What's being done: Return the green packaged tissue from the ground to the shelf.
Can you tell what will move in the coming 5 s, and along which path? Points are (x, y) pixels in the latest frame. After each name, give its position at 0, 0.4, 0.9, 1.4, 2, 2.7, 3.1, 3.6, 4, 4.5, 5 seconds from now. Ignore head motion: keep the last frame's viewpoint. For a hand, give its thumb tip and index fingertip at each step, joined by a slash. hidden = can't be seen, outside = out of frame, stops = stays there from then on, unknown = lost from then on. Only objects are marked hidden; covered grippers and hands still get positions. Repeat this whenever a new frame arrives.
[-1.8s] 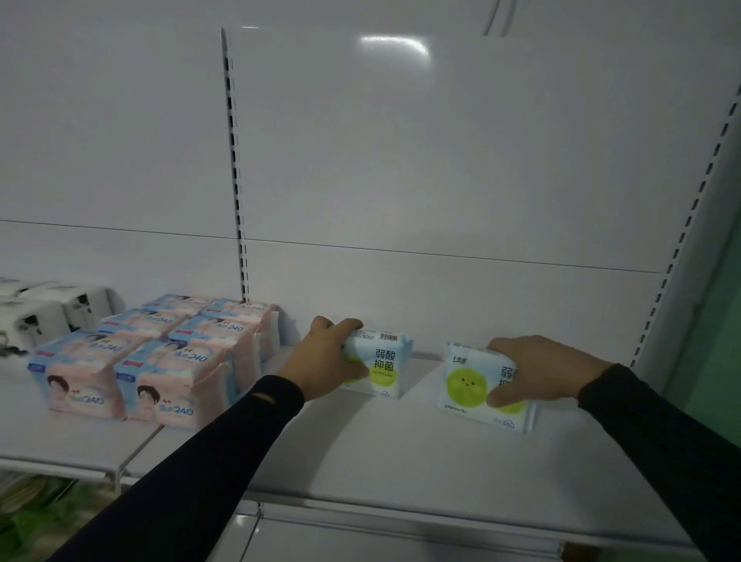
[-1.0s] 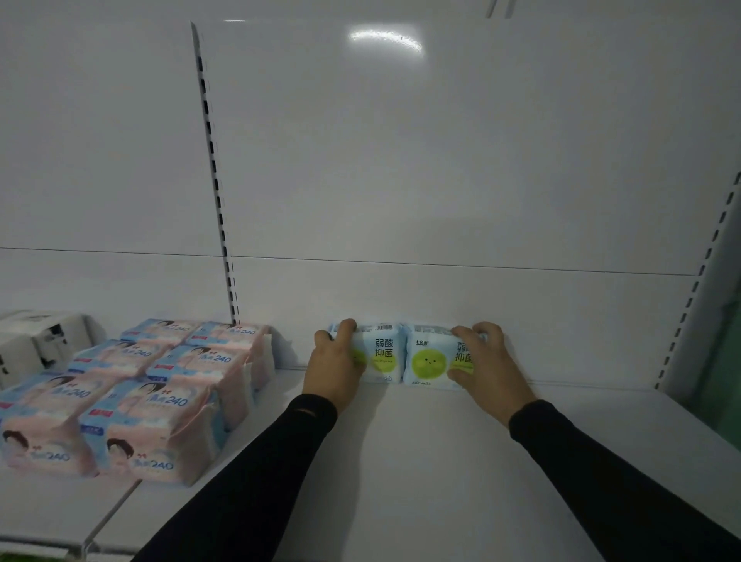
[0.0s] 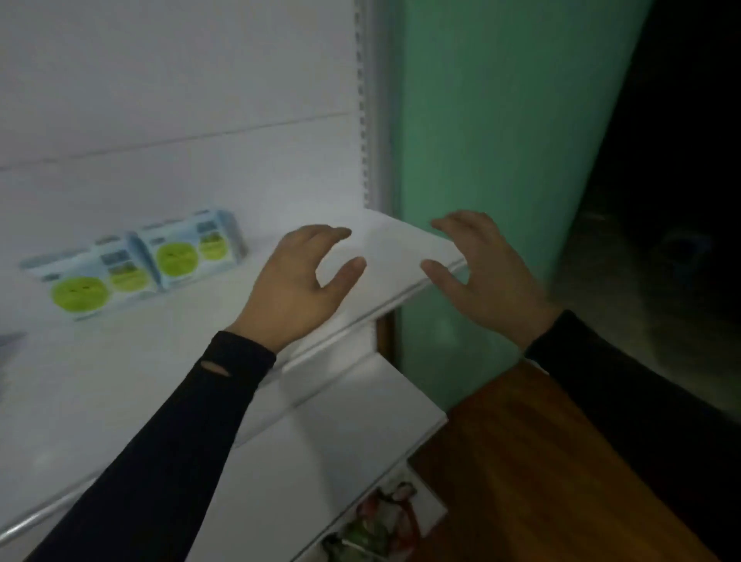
light-blue tissue pack with green circles: hidden outside outside outside outside outside (286, 336) (135, 361) (143, 356) (130, 309) (111, 291)
light-blue tissue pack with green circles: hidden hidden outside outside outside outside (530, 294) (238, 308) (250, 300) (230, 271) (198, 259)
left hand: (359, 262)/(348, 233) (671, 453)/(636, 425) outside outside outside outside (279, 347)/(279, 272) (125, 357)/(118, 332) (141, 347)/(102, 314) (114, 324)/(81, 284) (86, 308)/(65, 269)
right hand: (428, 262)/(436, 226) outside outside outside outside outside (528, 289)/(503, 255) (250, 334)/(249, 301) (244, 302)/(242, 269) (237, 283)/(222, 228) (227, 292)/(208, 246)

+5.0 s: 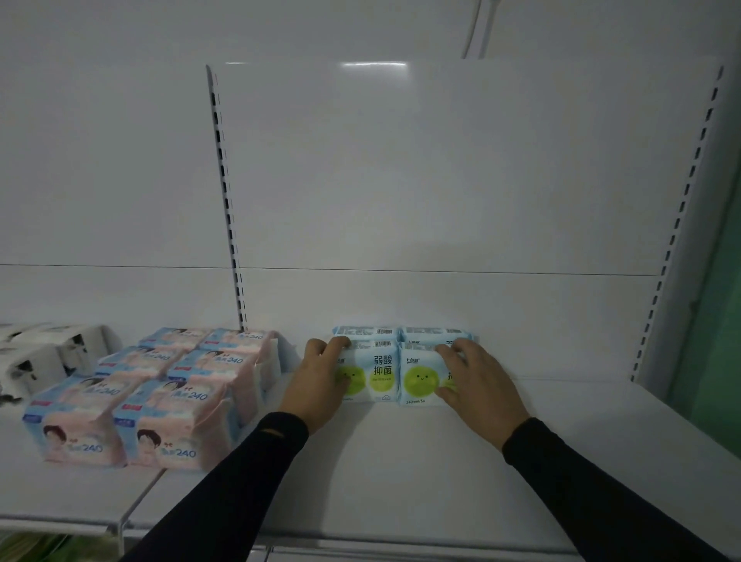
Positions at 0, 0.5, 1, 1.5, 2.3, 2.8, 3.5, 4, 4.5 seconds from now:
light-blue tissue pack with green circles: (366, 371) (363, 364) (361, 350) stops
light-blue tissue pack with green circles: (434, 373) (433, 367) (432, 355) stops
light-blue tissue pack with green circles: hidden hidden hidden hidden hidden hidden outside (424, 509) (321, 432)
light-blue tissue pack with green circles: hidden hidden hidden hidden hidden hidden hidden outside (422, 447)
left hand: (345, 373)/(346, 340) (345, 370)/(344, 325) outside unknown
right hand: (439, 406)/(442, 359) (443, 390)/(452, 344) outside unknown

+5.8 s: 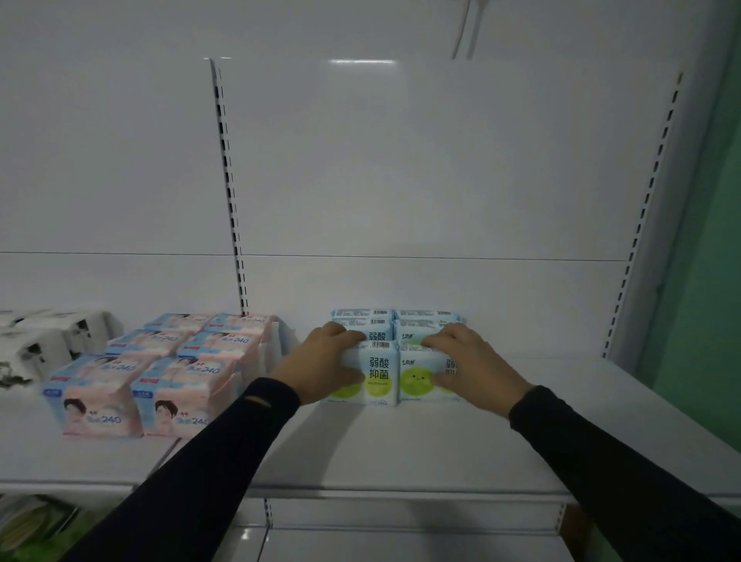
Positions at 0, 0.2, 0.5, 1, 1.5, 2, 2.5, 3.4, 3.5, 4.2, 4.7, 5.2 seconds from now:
light-blue tissue pack with green circles: (364, 373) (363, 363) (360, 358) (353, 342) stops
light-blue tissue pack with green circles: (432, 372) (427, 362) (425, 359) (429, 344) stops
light-blue tissue pack with green circles: hidden hidden hidden hidden hidden hidden hidden hidden hidden outside (320, 439) (344, 398)
light-blue tissue pack with green circles: hidden hidden hidden hidden hidden hidden hidden hidden hidden hidden (486, 447) (431, 400)
left hand: (362, 372)/(363, 333) (360, 361)/(363, 320) (359, 355)/(358, 316) (407, 347)/(399, 317) outside unknown
right hand: (428, 376)/(421, 340) (425, 366)/(419, 330) (423, 365)/(422, 321) (476, 365)/(485, 330) unknown

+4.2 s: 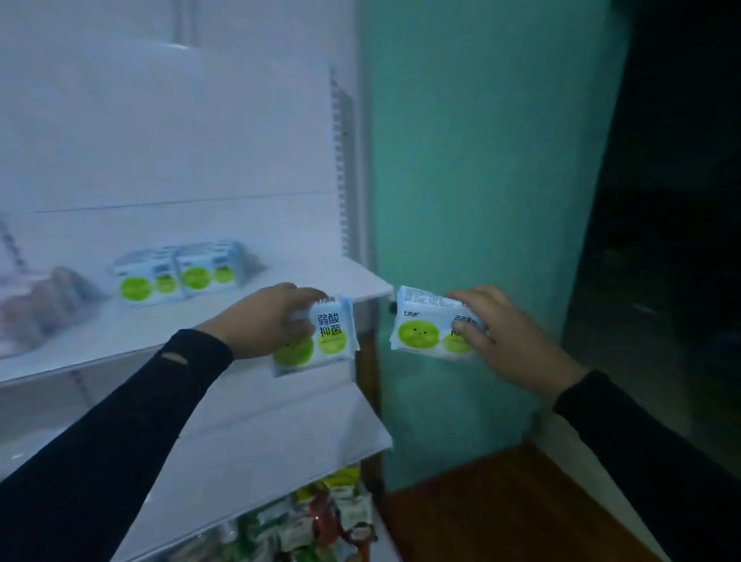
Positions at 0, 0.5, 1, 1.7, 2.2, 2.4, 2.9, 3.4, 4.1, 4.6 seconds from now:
light-blue tissue pack with green circles: (315, 336) (104, 300) (136, 295) (139, 284) (122, 269) stops
light-blue tissue pack with green circles: (435, 324) (211, 282) (202, 285) (201, 277) (195, 265) stops
left hand: (316, 324)/(328, 297) (108, 283)/(124, 261) (124, 298)/(136, 261) (131, 292)/(134, 260) (178, 266)/(176, 257) (247, 274)/(248, 269) (404, 420)/(415, 406) outside outside outside
right hand: (460, 325)/(447, 300) (217, 271)/(211, 253) (205, 291)/(199, 258) (204, 284)/(198, 250) (239, 267)/(241, 242) (295, 277)/(303, 253) (553, 498)/(601, 462) outside outside outside

